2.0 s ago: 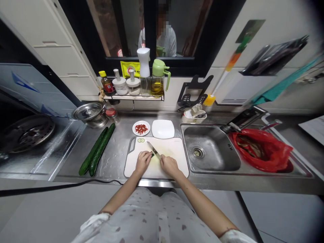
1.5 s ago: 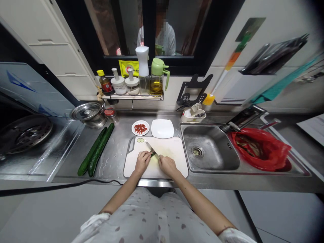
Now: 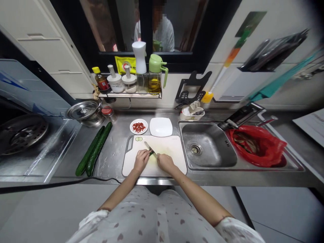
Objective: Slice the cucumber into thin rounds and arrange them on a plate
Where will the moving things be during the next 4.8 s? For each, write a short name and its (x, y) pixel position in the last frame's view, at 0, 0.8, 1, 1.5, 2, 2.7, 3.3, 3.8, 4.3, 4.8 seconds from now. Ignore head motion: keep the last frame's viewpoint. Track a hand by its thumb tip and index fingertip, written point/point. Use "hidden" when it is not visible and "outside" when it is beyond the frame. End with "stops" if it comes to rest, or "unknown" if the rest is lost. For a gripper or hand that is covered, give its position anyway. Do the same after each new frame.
kitchen knife: (152, 151) (155, 155) (153, 153) (155, 156) (153, 153) (153, 153) (155, 155) (153, 153) (156, 158) (153, 152)
right hand: (159, 158)/(158, 157) (161, 162)/(160, 162) (160, 160)/(159, 160) (161, 162)/(160, 162) (159, 160)/(158, 160) (160, 160)/(158, 159) (161, 162)/(159, 161) (160, 160)/(158, 160) (164, 166)/(162, 165) (159, 160)/(157, 158)

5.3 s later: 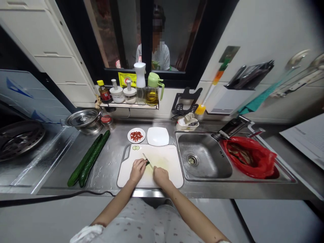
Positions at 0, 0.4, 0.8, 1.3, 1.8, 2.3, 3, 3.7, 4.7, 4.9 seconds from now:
kitchen knife: (150, 164) (150, 164) (148, 161) (152, 167) (150, 162) (152, 160) (157, 163) (159, 166) stops
thin cucumber round: hidden hidden hidden hidden hidden hidden (147, 160) (149, 163) (140, 148) (140, 147)
left hand: (145, 164)/(148, 161) (145, 164)/(148, 161) (145, 164)/(148, 160) (145, 164)/(148, 161) (145, 163)/(148, 161) (144, 161)/(144, 159) (145, 156)/(147, 154) (150, 161)/(150, 161) (136, 147)/(138, 145) (137, 147)/(138, 146)
right hand: (157, 171)/(155, 171) (157, 171)/(155, 170) (155, 168)/(153, 167) (159, 174)/(158, 174) (155, 168)/(154, 168) (158, 167)/(158, 167) (167, 168)/(165, 164) (167, 169)/(164, 164) (172, 171)/(169, 166) (171, 171)/(168, 166)

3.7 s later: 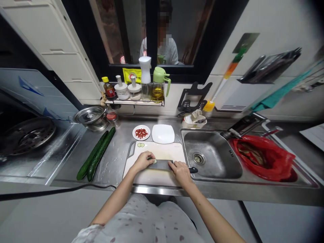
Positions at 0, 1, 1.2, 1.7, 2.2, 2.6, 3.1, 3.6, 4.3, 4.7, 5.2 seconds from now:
kitchen knife: (164, 165) (165, 164) (165, 164) (164, 164) (167, 161) (166, 157) (160, 154) (155, 158) (155, 158) (155, 159) (157, 164)
thin cucumber round: (154, 161) (145, 145) stops
left hand: (155, 160)/(155, 159) (141, 144)/(143, 142) (142, 145)/(143, 143) (143, 146)/(143, 145) (139, 147)/(140, 144) (141, 159)/(143, 157) (148, 160)/(149, 158) (150, 161)/(152, 158) stops
right hand: (172, 168)/(169, 162) (177, 170)/(174, 165) (177, 170)/(174, 165) (176, 170)/(173, 165) (177, 169)/(174, 164) (175, 165)/(172, 161) (163, 162)/(164, 161) (161, 165)/(162, 166) (160, 166)/(160, 166) (162, 169)/(161, 168) (164, 173)/(163, 172)

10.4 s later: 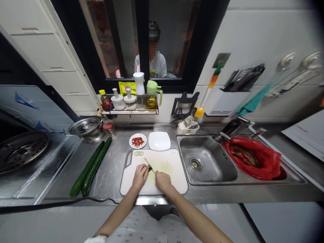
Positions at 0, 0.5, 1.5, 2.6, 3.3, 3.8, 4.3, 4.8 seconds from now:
kitchen knife: (151, 168) (154, 172) (154, 171) (160, 170) (162, 170) stops
thin cucumber round: hidden hidden hidden (152, 168) (146, 158) (144, 153) stops
left hand: (147, 169)/(150, 166) (147, 169)/(150, 166) (147, 168)/(150, 167) (153, 167)/(152, 166) (146, 157)/(146, 156) (141, 154)/(142, 151) stops
right hand: (160, 178)/(157, 176) (163, 181)/(160, 179) (161, 180)/(160, 179) (171, 172)/(165, 166) (174, 173)/(170, 167) stops

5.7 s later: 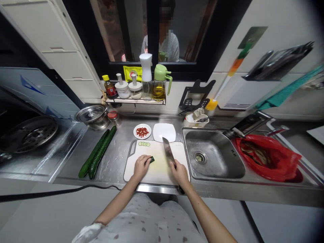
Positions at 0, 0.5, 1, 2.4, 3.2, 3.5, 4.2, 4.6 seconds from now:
kitchen knife: (169, 152) (156, 158) (156, 158) (157, 163) (158, 165) (156, 162) stops
right hand: (172, 162)/(171, 162) (163, 168)/(162, 167) (162, 168)/(162, 167) (164, 172)/(162, 171) (164, 175)/(162, 173) (162, 172)/(161, 171) (161, 169)/(159, 168) (161, 170)/(159, 168)

